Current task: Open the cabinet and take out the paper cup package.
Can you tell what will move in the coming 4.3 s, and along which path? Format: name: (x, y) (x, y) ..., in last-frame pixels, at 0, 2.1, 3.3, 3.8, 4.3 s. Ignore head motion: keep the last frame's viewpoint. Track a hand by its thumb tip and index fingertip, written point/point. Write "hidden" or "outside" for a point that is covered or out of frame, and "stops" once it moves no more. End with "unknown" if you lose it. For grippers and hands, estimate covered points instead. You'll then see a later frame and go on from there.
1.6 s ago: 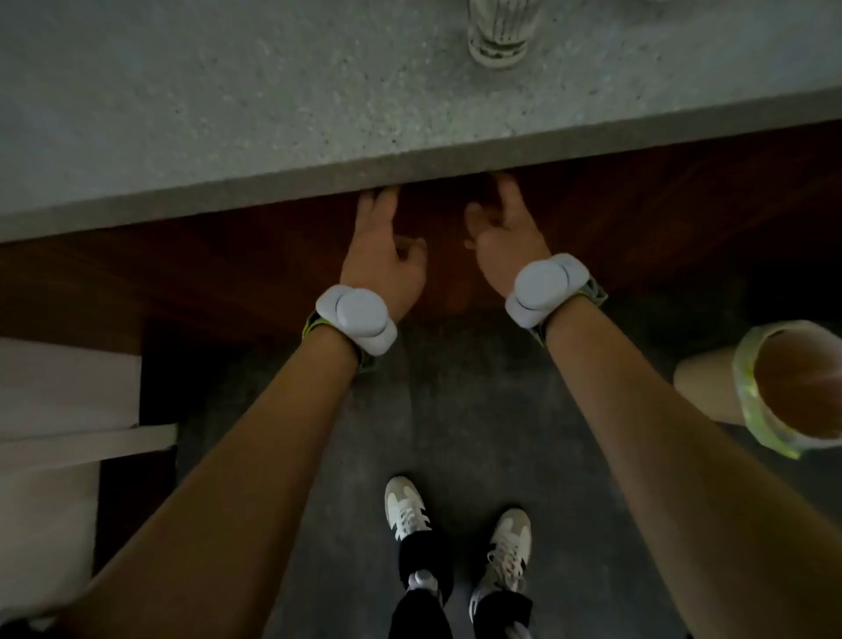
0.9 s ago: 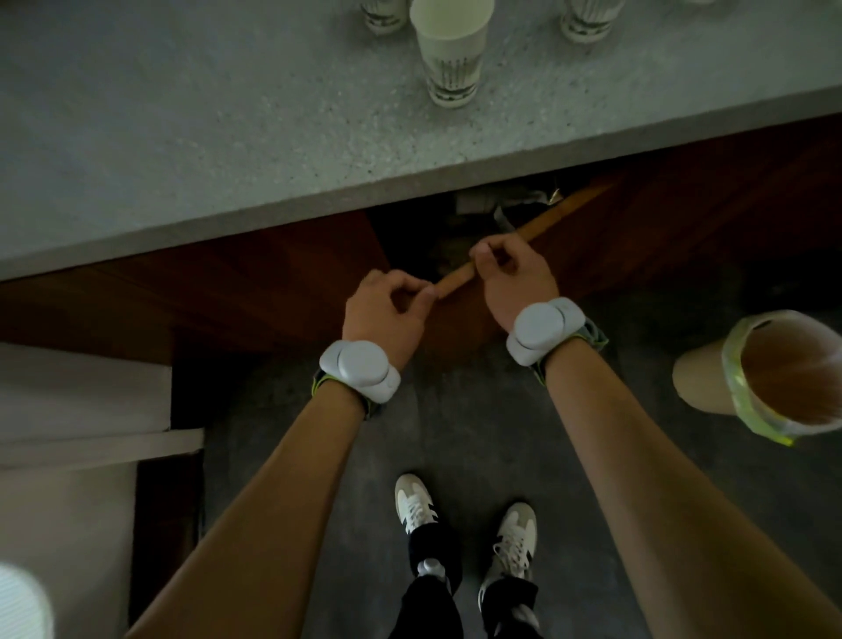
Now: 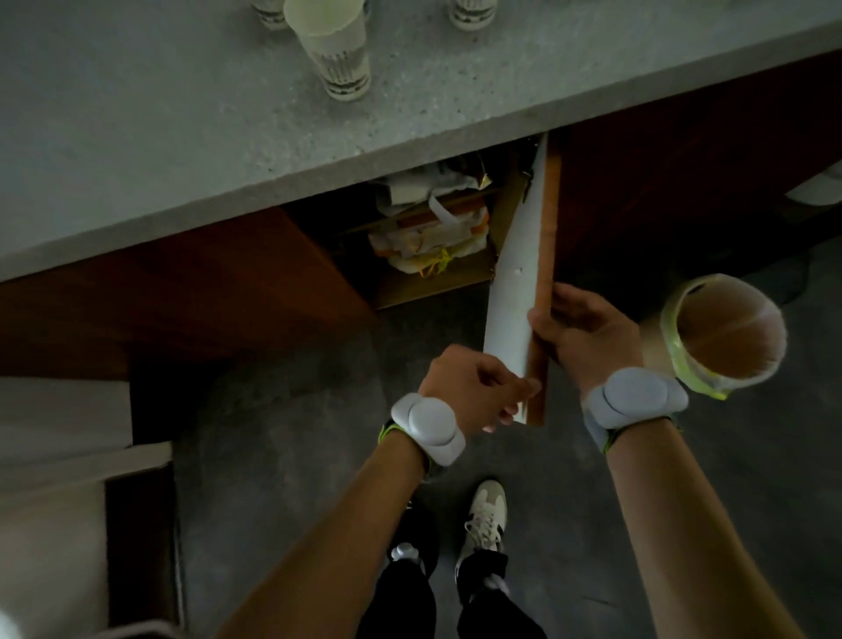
wooden cabinet door: (524, 283) (530, 234) stops
white and gold paper cup package: (428, 184) (428, 184) hidden (415, 218) (353, 228)
stack of white paper cups: hidden hidden hidden (412, 269) (361, 315)
right hand: (533, 312)/(549, 284) (461, 202)/(477, 196) unknown

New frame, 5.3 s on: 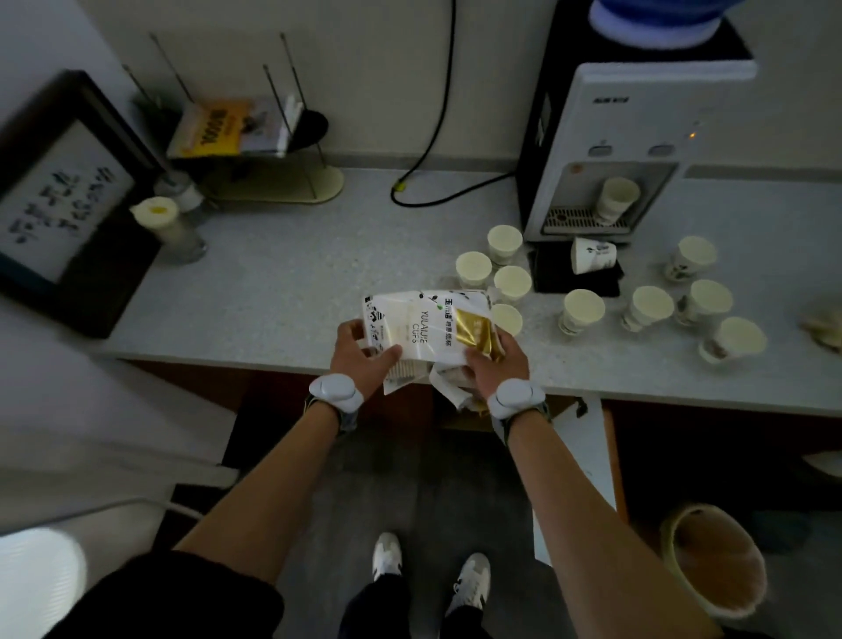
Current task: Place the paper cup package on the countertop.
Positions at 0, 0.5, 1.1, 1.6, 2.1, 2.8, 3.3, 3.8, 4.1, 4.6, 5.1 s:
white and gold paper cup package: (429, 329) (409, 311) (409, 317) (408, 322) (409, 324) (411, 327) (410, 322) (401, 321) (412, 324) stops
stack of white paper cups: (408, 373) (387, 337) (387, 342) (384, 348) (387, 348) (376, 348) (340, 346) (305, 317) (288, 302) (293, 305) (300, 312)
left hand: (398, 347)/(364, 320) (377, 319)/(351, 296) (378, 330)/(356, 303) (375, 359)/(359, 352) (397, 352)/(384, 340) (378, 361)/(370, 348) (341, 367)/(328, 352) (299, 338)/(282, 315) (280, 323)/(269, 304) (283, 318)/(282, 310) (287, 319)/(289, 316)
right hand: (467, 349)/(475, 326) (435, 327)/(449, 310) (437, 331)/(451, 317) (434, 336)/(449, 322) (437, 342)/(452, 334) (441, 339)/(440, 345) (433, 334)/(453, 332) (364, 294)/(377, 292) (294, 284)/(301, 284) (297, 284)/(300, 298) (305, 302)/(311, 310)

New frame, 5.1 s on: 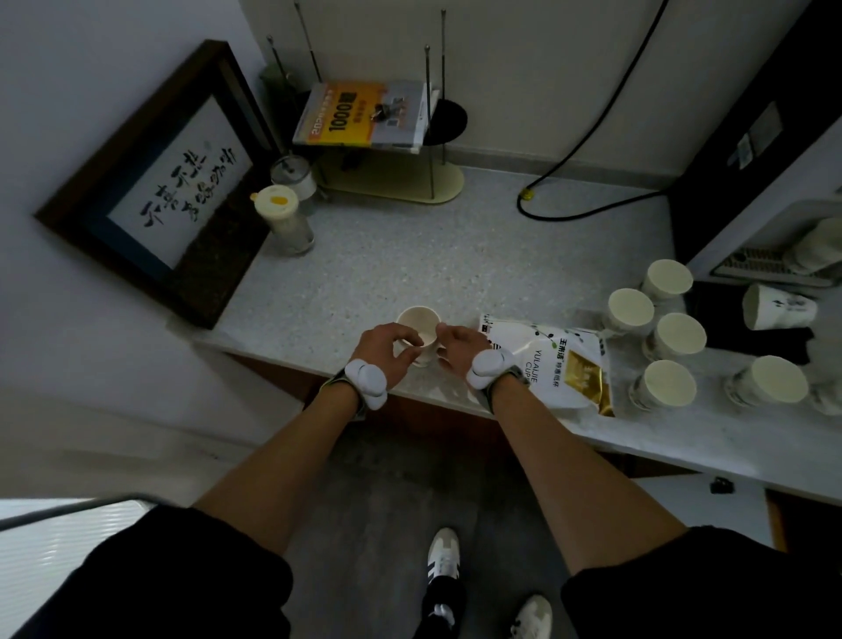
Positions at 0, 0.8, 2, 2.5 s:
white and gold paper cup package: (547, 365) (526, 364) (532, 383) (567, 457)
left hand: (420, 349)/(419, 343) (497, 324)/(491, 311) (510, 360)/(491, 339) (542, 433)/(527, 416)
right hand: (436, 329)/(436, 336) (561, 324)/(562, 324) (600, 369)/(612, 359) (667, 452)/(657, 448)

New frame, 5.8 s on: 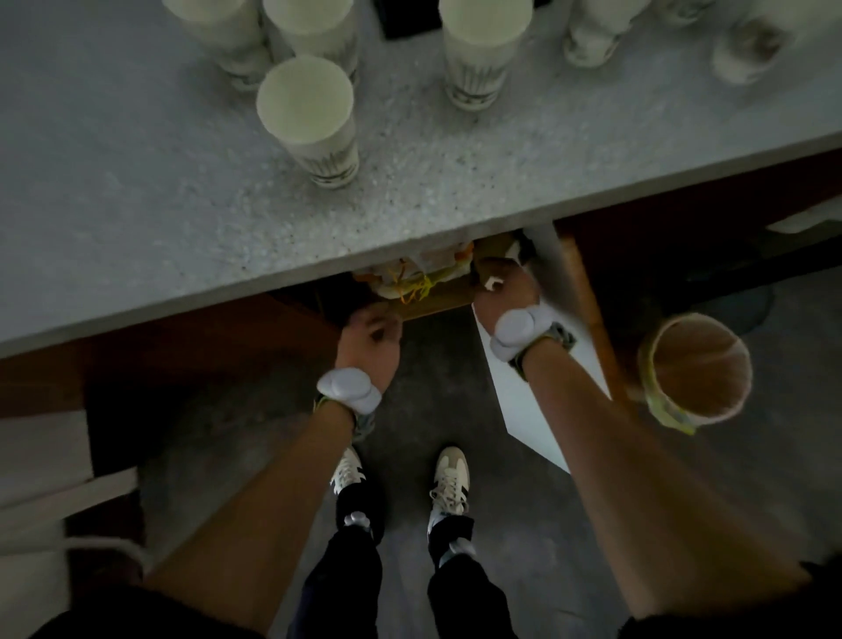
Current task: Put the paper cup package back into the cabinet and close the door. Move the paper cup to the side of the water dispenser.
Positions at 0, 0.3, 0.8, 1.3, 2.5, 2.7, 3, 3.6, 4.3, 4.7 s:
wooden cabinet door: (553, 353) (553, 353) (576, 363) (572, 364) (451, 341) (428, 331) (388, 320) (360, 294) (361, 313) (361, 313)
left hand: (394, 321)/(388, 307) (483, 378)/(471, 363) (640, 457)/(618, 416) (627, 475)/(611, 427) (382, 437)/(399, 408) (354, 420)/(358, 386) (315, 390)/(297, 364) (292, 327)/(249, 304) (120, 333)/(115, 308) outside
right hand: (474, 283)/(480, 267) (523, 302)/(531, 282) (637, 361)/(637, 343) (614, 388)/(606, 375) (434, 373)/(437, 382) (391, 337)/(404, 345) (371, 315)/(378, 330) (355, 290)/(369, 280) (205, 316)/(224, 305) outside

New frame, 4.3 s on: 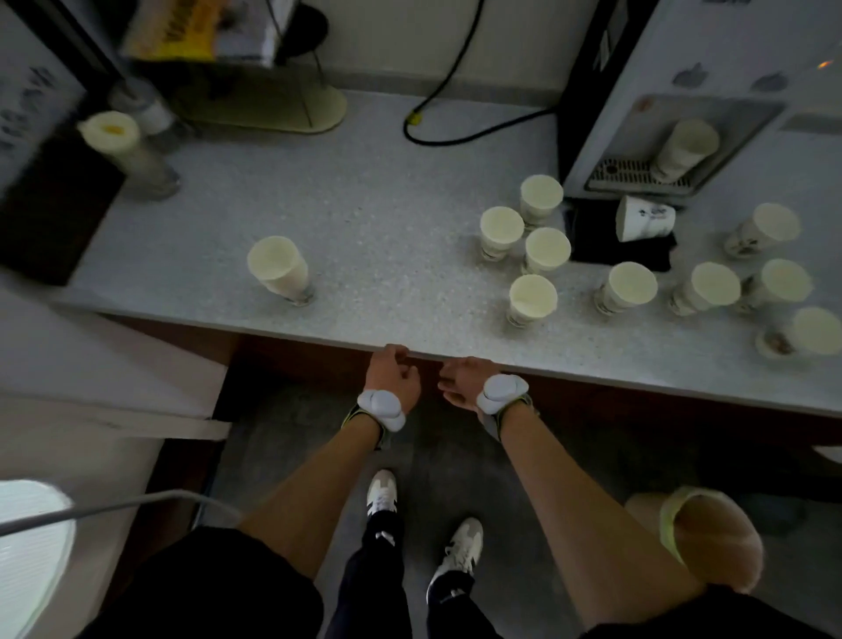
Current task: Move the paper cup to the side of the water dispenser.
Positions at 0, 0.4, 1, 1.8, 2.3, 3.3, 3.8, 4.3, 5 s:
stack of white paper cups: (280, 270) (280, 270) (305, 276) (350, 267) (530, 257) outside outside outside (801, 115)
left hand: (408, 367)/(402, 351) (301, 310)/(299, 302) (247, 254)/(241, 247) (310, 246)/(319, 242) (538, 232)/(536, 229) outside outside outside (839, 97)/(826, 94)
right hand: (442, 373)/(442, 367) (356, 307)/(353, 312) (290, 250)/(308, 254) (357, 247)/(363, 248) (586, 241)/(570, 244) outside outside outside outside/(827, 100)

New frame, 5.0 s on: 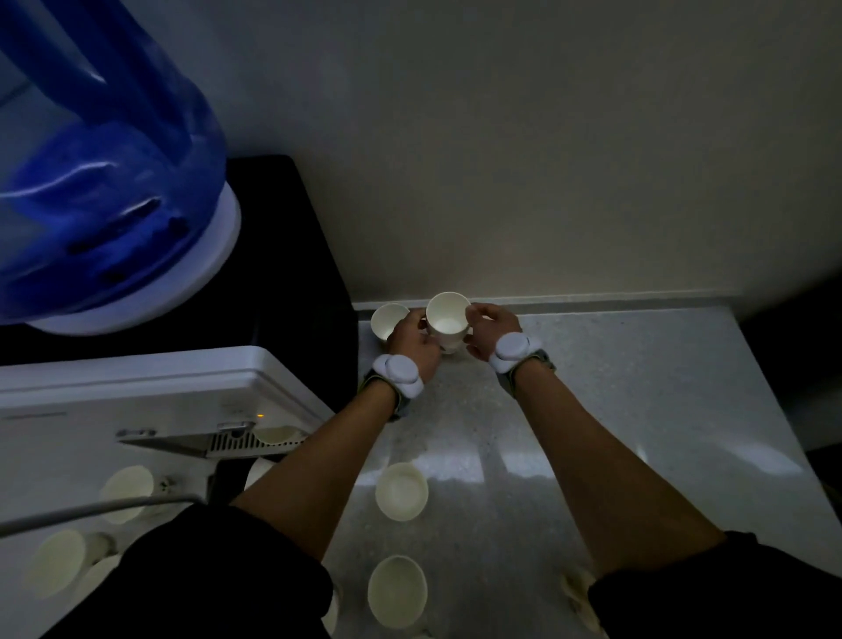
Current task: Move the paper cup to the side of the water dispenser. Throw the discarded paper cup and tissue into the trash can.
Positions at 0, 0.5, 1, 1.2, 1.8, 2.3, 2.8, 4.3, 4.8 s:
paper cup with black lettering: (261, 472) (261, 472) (261, 472) (261, 472) (275, 489) (282, 485) (291, 498) outside outside
left hand: (439, 330)/(438, 319) (429, 335)/(431, 316) (405, 408)/(406, 389) (363, 450)/(371, 435) (240, 494)/(235, 478) (252, 487)/(249, 470) (255, 501)/(254, 484) outside outside
right hand: (465, 308)/(462, 309) (464, 307)/(463, 311) (460, 352)/(456, 347) (424, 392)/(419, 383) (299, 497)/(303, 492) (288, 493)/(300, 484) (309, 515)/(320, 502) outside outside

